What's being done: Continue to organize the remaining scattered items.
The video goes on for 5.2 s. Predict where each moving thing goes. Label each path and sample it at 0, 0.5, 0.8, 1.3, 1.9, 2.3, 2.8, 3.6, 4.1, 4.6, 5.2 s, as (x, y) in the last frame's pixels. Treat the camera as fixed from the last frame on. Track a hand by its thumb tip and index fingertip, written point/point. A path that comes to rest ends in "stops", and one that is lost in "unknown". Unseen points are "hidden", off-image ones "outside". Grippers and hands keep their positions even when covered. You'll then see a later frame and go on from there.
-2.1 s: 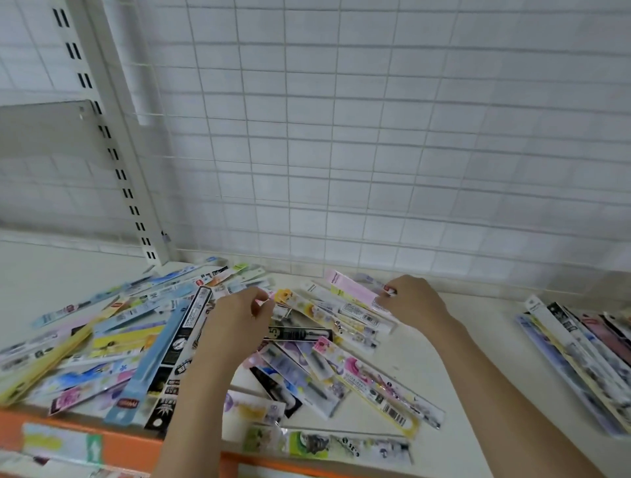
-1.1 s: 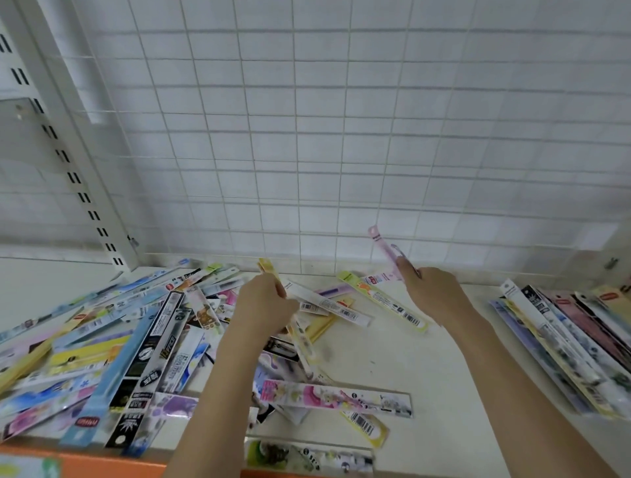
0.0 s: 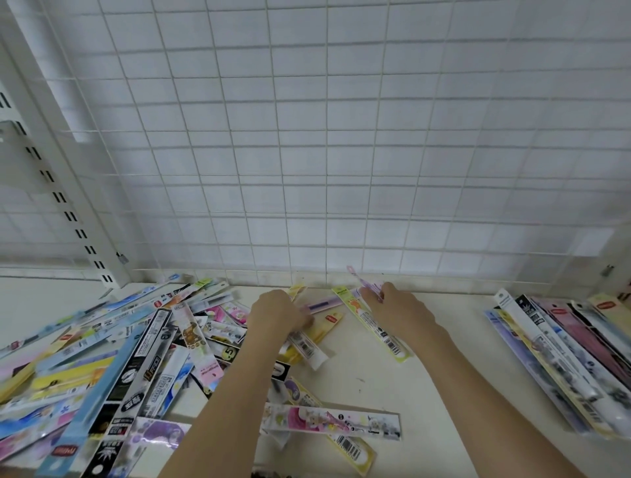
bunch of pink, purple and yellow pen refill packets: (371, 288) (370, 296) (386, 299) (423, 285) (345, 305) (305, 319) (318, 307) (335, 315) (310, 304) (325, 303) (311, 259)
bunch of yellow, pink and blue pen refill packets: (294, 296) (290, 280) (310, 270) (351, 280) (284, 266) (194, 305) (184, 331) (170, 335) (146, 317) (176, 301) (153, 274)
left hand: (308, 308)/(285, 313) (283, 299)/(279, 298) (309, 272)/(297, 282) (358, 294)/(336, 290) (274, 282)/(270, 287) (214, 313)/(193, 321) (199, 342)/(173, 362) (176, 346)/(159, 369) (152, 328)/(137, 353) (187, 319)/(166, 331) (177, 278)/(177, 304)
right hand: (365, 286)/(380, 299) (366, 301)/(371, 302) (387, 305)/(390, 310) (425, 292)/(431, 312) (342, 318)/(347, 329) (296, 337)/(317, 339) (329, 328)/(326, 335) (322, 329)/(337, 336) (294, 307)/(319, 320) (327, 332)/(334, 331) (309, 269)/(300, 264)

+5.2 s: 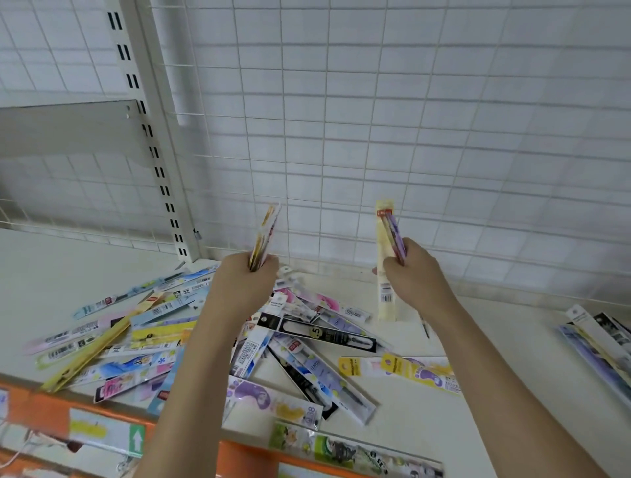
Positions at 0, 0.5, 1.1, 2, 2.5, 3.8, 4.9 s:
bunch of pink, purple and yellow pen refill packets: (393, 251) (430, 266) (438, 354) (384, 334) (370, 317) (310, 320) (283, 292)
bunch of yellow, pink and blue pen refill packets: (261, 246) (277, 272) (321, 290) (245, 310) (182, 338) (198, 289) (193, 294)
left hand: (274, 254)/(273, 278) (289, 287)/(275, 266) (331, 291)/(335, 324) (260, 314)/(243, 349) (205, 344)/(180, 393) (207, 304)/(177, 320) (194, 314)/(163, 331)
right hand: (391, 260)/(381, 255) (414, 260)/(421, 286) (424, 385)/(456, 373) (385, 337)/(400, 345) (374, 333)/(389, 341) (297, 340)/(321, 333) (280, 301)/(287, 319)

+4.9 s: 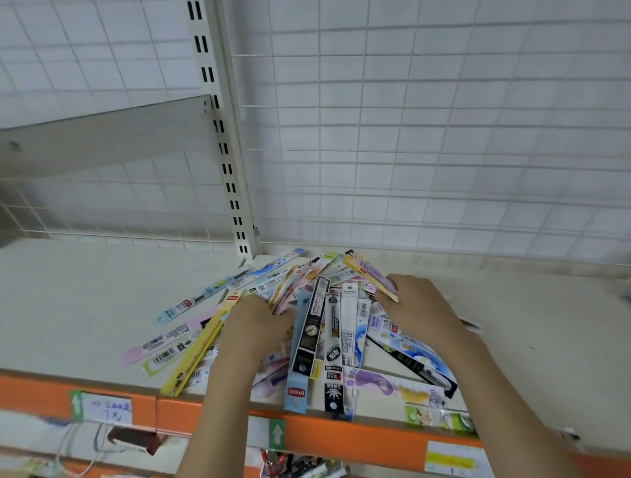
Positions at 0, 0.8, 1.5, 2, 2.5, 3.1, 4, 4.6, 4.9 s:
bunch of pink, purple and yellow pen refill packets: (379, 281) (352, 293) (348, 297) (371, 274) (424, 250) (459, 286) (380, 313) (358, 313) (371, 278)
bunch of yellow, pink and blue pen refill packets: (289, 290) (257, 256) (242, 258) (255, 259) (301, 277) (355, 287) (247, 274) (246, 282) (235, 285)
left hand: (290, 310)/(270, 328) (269, 265)/(268, 276) (258, 264)/(249, 290) (266, 273)/(250, 254) (308, 288)/(297, 309) (355, 306)/(339, 315) (271, 286)/(252, 292) (258, 291)/(259, 291) (246, 300)/(244, 315)
right hand: (375, 290)/(389, 306) (352, 305)/(368, 317) (334, 310)/(362, 323) (355, 296)/(371, 301) (396, 253)/(407, 279) (452, 305)/(449, 300) (369, 331)/(387, 337) (349, 327)/(381, 338) (367, 300)/(362, 302)

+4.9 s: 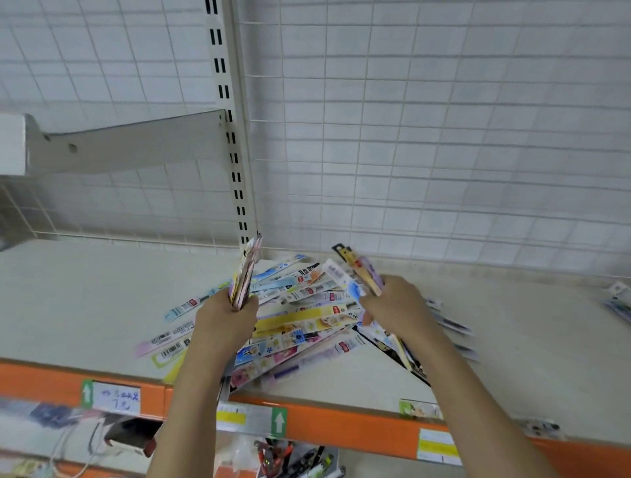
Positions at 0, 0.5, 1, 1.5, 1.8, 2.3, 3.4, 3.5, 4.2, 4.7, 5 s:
bunch of pink, purple and yellow pen refill packets: (369, 279) (404, 265) (431, 258) (409, 242) (361, 242) (318, 253) (391, 251) (396, 248) (484, 240) outside outside
bunch of yellow, pink and blue pen refill packets: (243, 282) (287, 261) (337, 269) (311, 230) (283, 222) (258, 241) (289, 256) (293, 264) (366, 225) (515, 250) (543, 285)
left hand: (252, 297)/(250, 311) (297, 280)/(286, 289) (330, 282)/(321, 279) (309, 247)/(308, 253) (290, 229)/(281, 243) (261, 256)/(258, 257) (291, 276)/(275, 269) (288, 278)/(275, 275) (376, 232)/(359, 233) (568, 258)/(542, 248) (589, 295)/(583, 292)
right hand: (365, 300)/(360, 301) (393, 290)/(404, 286) (412, 273)/(435, 285) (396, 255)/(398, 259) (357, 265)/(369, 266) (306, 268)/(326, 272) (372, 274)/(394, 271) (381, 271)/(400, 272) (460, 250)/(477, 255) (608, 267)/outside (630, 288)/outside

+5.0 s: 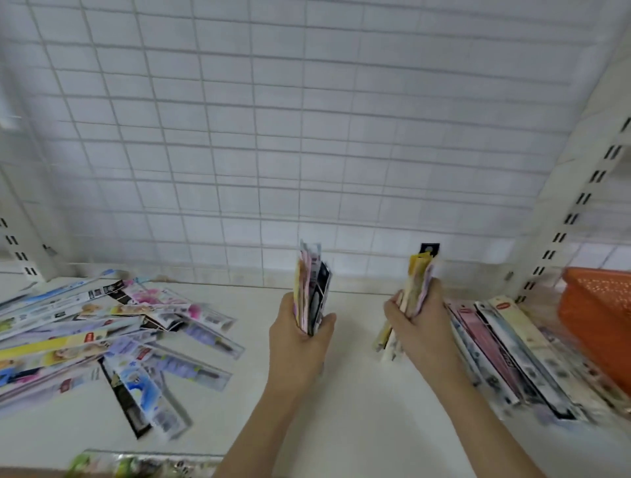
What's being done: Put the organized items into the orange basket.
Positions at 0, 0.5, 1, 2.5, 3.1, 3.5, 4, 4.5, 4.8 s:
bunch of pink, purple and yellow pen refill packets: (414, 294) (411, 297) (512, 322) (541, 358) hidden hidden hidden hidden hidden
bunch of yellow, pink and blue pen refill packets: (311, 301) (279, 305) (353, 317) (394, 339) stops
bunch of blue, purple and black pen refill packets: (146, 392) (146, 392) (146, 392) (146, 392) (146, 392) (146, 392) (149, 354) (163, 328) (130, 361)
left hand: (332, 313)/(316, 311) (305, 324)/(298, 320) (373, 340)/(368, 347) (340, 350)/(332, 341) (84, 364)/(92, 371) outside outside outside outside
right hand: (387, 301)/(404, 293) (387, 326)/(404, 329) (492, 332)/(504, 342) (427, 323)/(425, 330) (224, 356)/(219, 359) (135, 362)/(160, 358) (115, 370)/(149, 357) (148, 334)/(170, 336) (112, 371)/(127, 380)

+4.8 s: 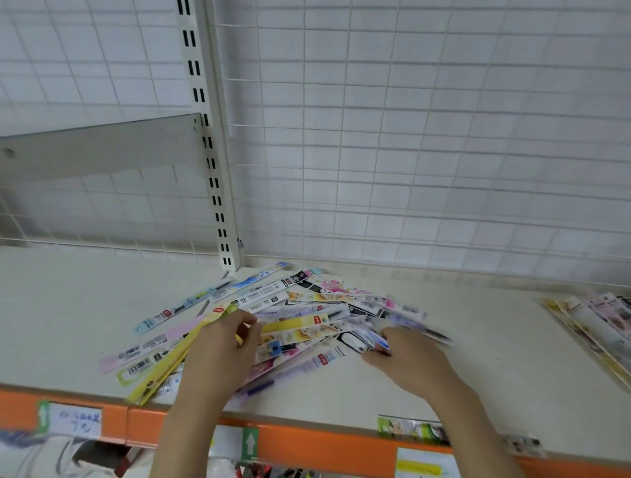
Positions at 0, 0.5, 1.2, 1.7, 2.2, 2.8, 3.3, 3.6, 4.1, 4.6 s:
bunch of blue, purple and black pen refill packets: (373, 341) (431, 301) (450, 282) (413, 287) (338, 287) (380, 265) (376, 267) (349, 285) (343, 272) (354, 267)
bunch of yellow and white pen refill packets: (292, 335) (322, 308) (322, 326) (283, 271) (227, 288) (304, 306) (288, 251) (265, 264) (256, 270) (266, 274)
left hand: (256, 319)/(260, 321) (321, 316)/(308, 295) (324, 278)/(306, 317) (289, 281)/(282, 259) (239, 300)/(230, 289) (285, 313)/(293, 316) (284, 251)/(281, 255) (287, 273)/(258, 285) (258, 278)/(242, 292) (260, 287)/(249, 289)
right hand: (360, 349)/(389, 357) (425, 310)/(434, 323) (436, 280)/(433, 295) (405, 293)/(411, 318) (345, 292)/(340, 287) (385, 275)/(391, 281) (386, 283)/(387, 292) (353, 291)/(361, 300) (345, 285)/(358, 276) (363, 275)/(369, 282)

